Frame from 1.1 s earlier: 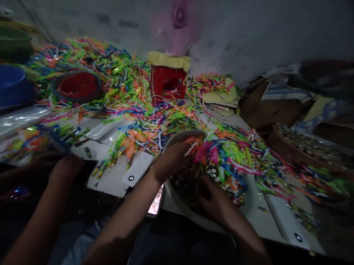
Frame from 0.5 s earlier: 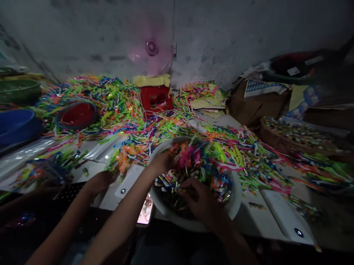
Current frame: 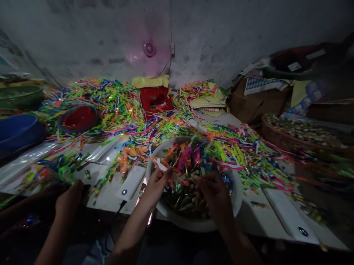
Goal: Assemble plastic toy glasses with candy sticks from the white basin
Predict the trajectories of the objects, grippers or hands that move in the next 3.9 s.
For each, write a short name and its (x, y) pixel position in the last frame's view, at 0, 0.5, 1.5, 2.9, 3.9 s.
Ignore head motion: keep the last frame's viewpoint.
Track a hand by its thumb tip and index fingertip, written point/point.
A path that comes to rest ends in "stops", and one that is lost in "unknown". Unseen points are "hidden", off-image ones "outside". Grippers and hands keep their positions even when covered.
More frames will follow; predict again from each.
orange and white plastic toy glasses: (165, 167) (167, 173) (164, 167) (166, 168) (179, 151)
small candy stick: (194, 179) (188, 184) (182, 181) (182, 180) hidden
left hand: (175, 170)/(173, 176) (178, 179)/(175, 185) (174, 169)/(172, 166) (178, 173)/(178, 172) (181, 163)/(181, 159)
right hand: (198, 179)/(202, 181) (183, 186)/(186, 190) (185, 186)/(185, 185) (185, 185)/(184, 187) (188, 209)/(179, 199)

